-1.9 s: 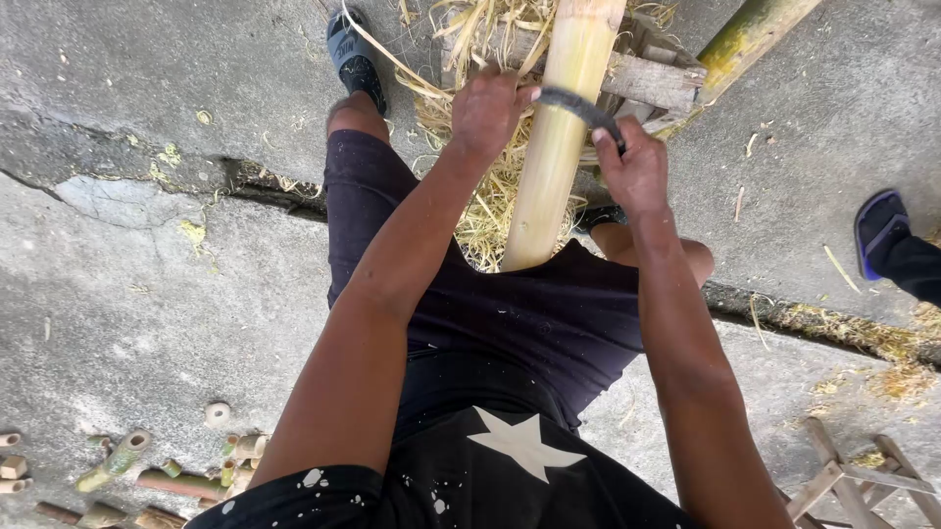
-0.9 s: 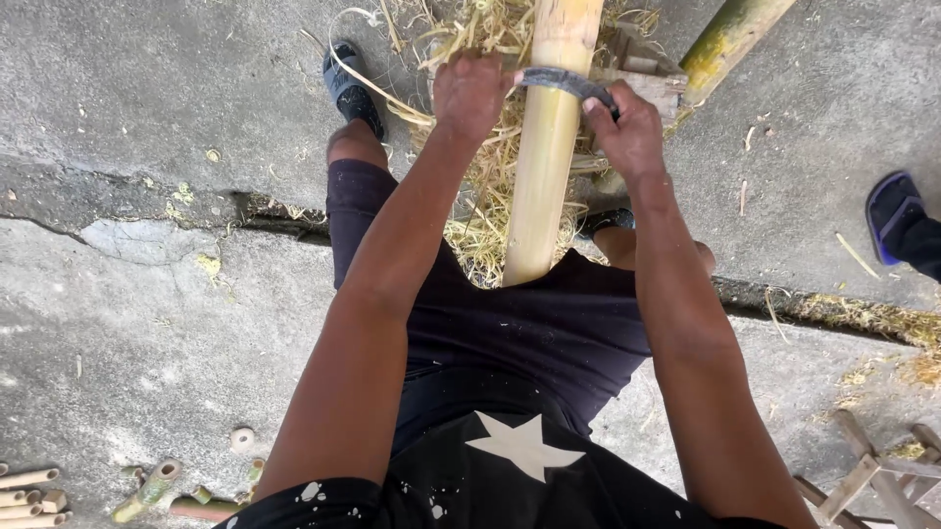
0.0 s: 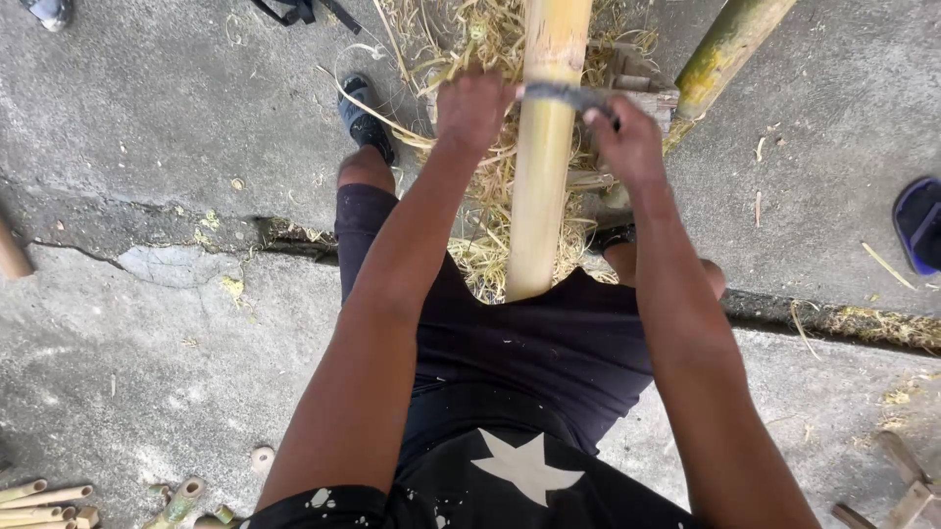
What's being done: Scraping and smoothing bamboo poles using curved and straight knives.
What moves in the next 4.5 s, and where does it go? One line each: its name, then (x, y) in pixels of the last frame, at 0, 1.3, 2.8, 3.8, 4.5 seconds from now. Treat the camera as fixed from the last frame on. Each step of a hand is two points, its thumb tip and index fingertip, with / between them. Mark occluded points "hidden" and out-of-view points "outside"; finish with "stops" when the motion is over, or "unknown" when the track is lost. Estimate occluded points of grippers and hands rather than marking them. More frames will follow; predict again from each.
curved knife with black handle: (570, 96) (581, 69) (552, 224) (548, 253) (604, 86)
left hand: (515, 89)/(494, 93) (525, 74)/(508, 58) (510, 228)/(481, 233) (508, 247)/(483, 250) (563, 68)/(544, 59)
right hand: (589, 114)/(586, 109) (596, 96)/(607, 111) (576, 233)/(585, 235) (571, 264)/(587, 264) (621, 120)/(627, 130)

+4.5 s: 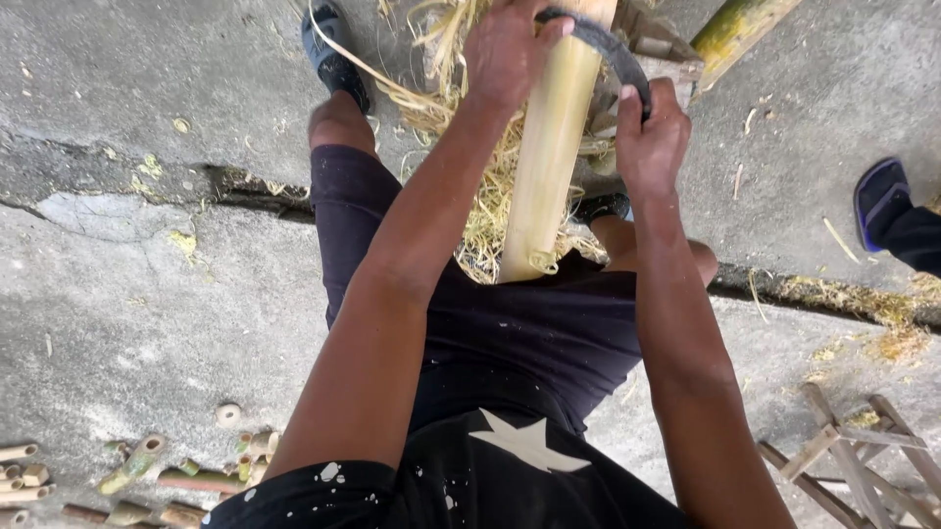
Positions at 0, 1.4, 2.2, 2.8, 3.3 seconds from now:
curved knife with black handle: (613, 49) (559, 223) (588, 76) (546, 256) (548, 69)
left hand: (569, 24)/(547, 11) (526, 212)/(499, 197) (554, 69)/(528, 47) (515, 250)/(489, 238) (516, 89)/(498, 110)
right hand: (629, 89)/(634, 101) (575, 252)/(589, 261) (608, 120)/(617, 132) (572, 278)/(587, 274) (588, 67)/(605, 65)

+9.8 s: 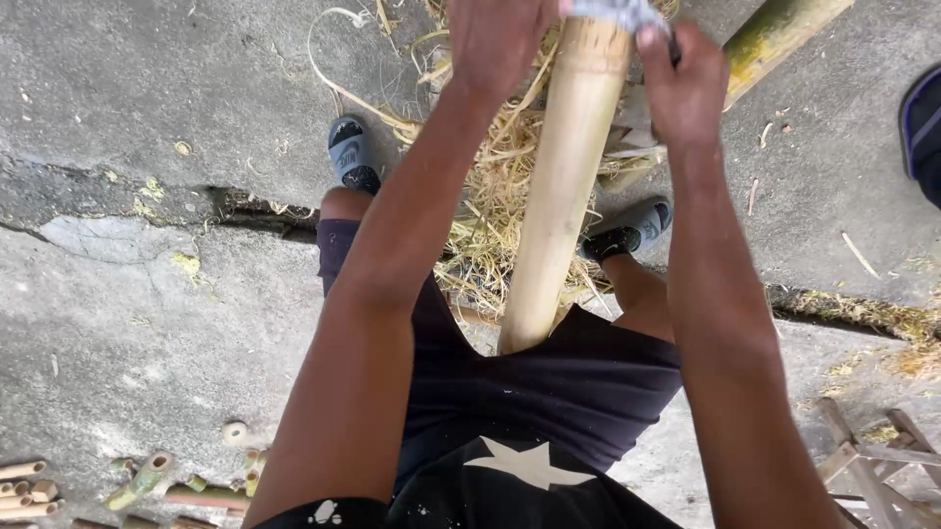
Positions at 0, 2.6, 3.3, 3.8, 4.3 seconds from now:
curved knife with black handle: (623, 10) outside (585, 62) (556, 142) (539, 253)
right hand: (644, 50)/(654, 85) (685, 23)/(693, 53) (609, 88)/(618, 101) (576, 164)/(588, 175) (564, 257)/(577, 260)

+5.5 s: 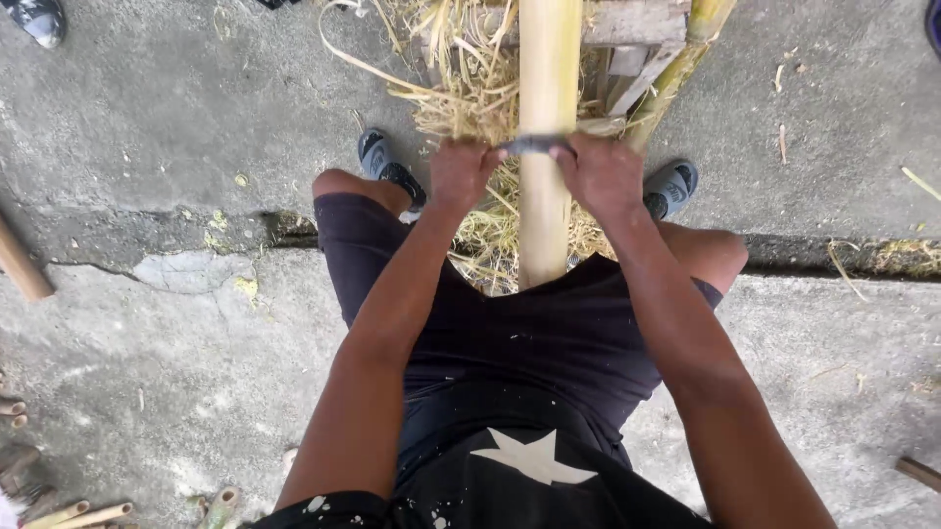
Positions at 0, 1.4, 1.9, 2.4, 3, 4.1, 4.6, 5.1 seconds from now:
curved knife with black handle: (535, 144) (557, 93) (538, 210) (545, 198) (538, 209) (658, 130) (707, 117) (658, 155)
pale scraped bamboo pole: (547, 125) (547, 125) (547, 125) (547, 125) (547, 125) (513, 129) (513, 98) (511, 131)
left hand: (502, 149)/(483, 159) (520, 104)/(504, 98) (514, 227)/(497, 229) (524, 211)/(505, 218) (516, 220)/(498, 225) (543, 192)/(475, 155) (563, 191)/(498, 143) (509, 153)/(497, 131)
right hand: (550, 140)/(573, 147) (574, 105)/(590, 113) (554, 204)/(563, 202) (562, 193)/(569, 199) (551, 208)/(559, 204) (647, 163)/(640, 172) (693, 158)/(681, 171) (653, 178)/(641, 190)

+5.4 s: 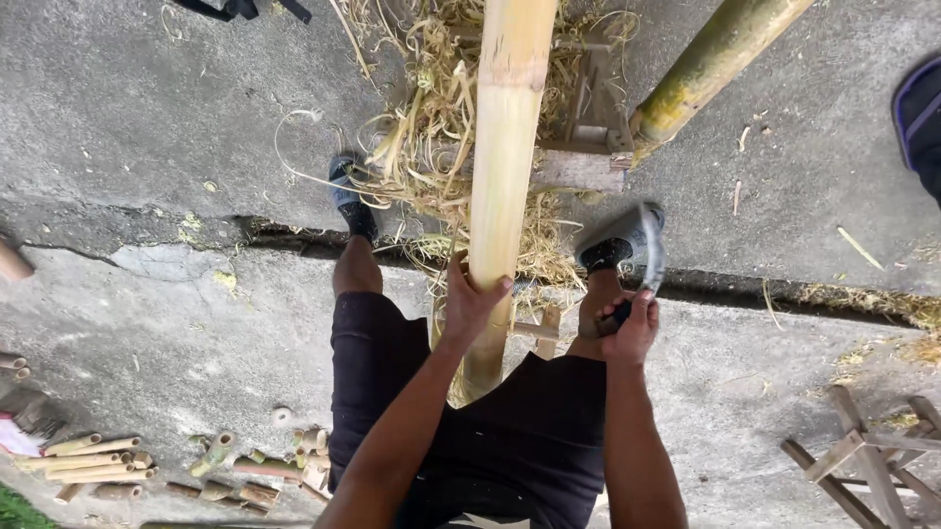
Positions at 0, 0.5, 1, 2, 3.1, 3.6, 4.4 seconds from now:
curved knife with black handle: (653, 262) (655, 158) (571, 97) (577, 111) (631, 201) (543, 341) (548, 334)
pale scraped bamboo pole: (500, 184) (494, 174) (519, 170) stops
left hand: (517, 283)/(474, 250) (471, 308)/(481, 285) (531, 73)/(512, 53) (519, 97)/(502, 97) (528, 176)/(515, 176) (513, 350)/(496, 350) (526, 339)/(509, 340)
right hand: (644, 289)/(631, 298) (666, 205)/(655, 221) (585, 117)/(588, 141) (590, 144)/(594, 156) (598, 212)/(607, 210) (554, 351)/(572, 348) (559, 345)/(572, 347)

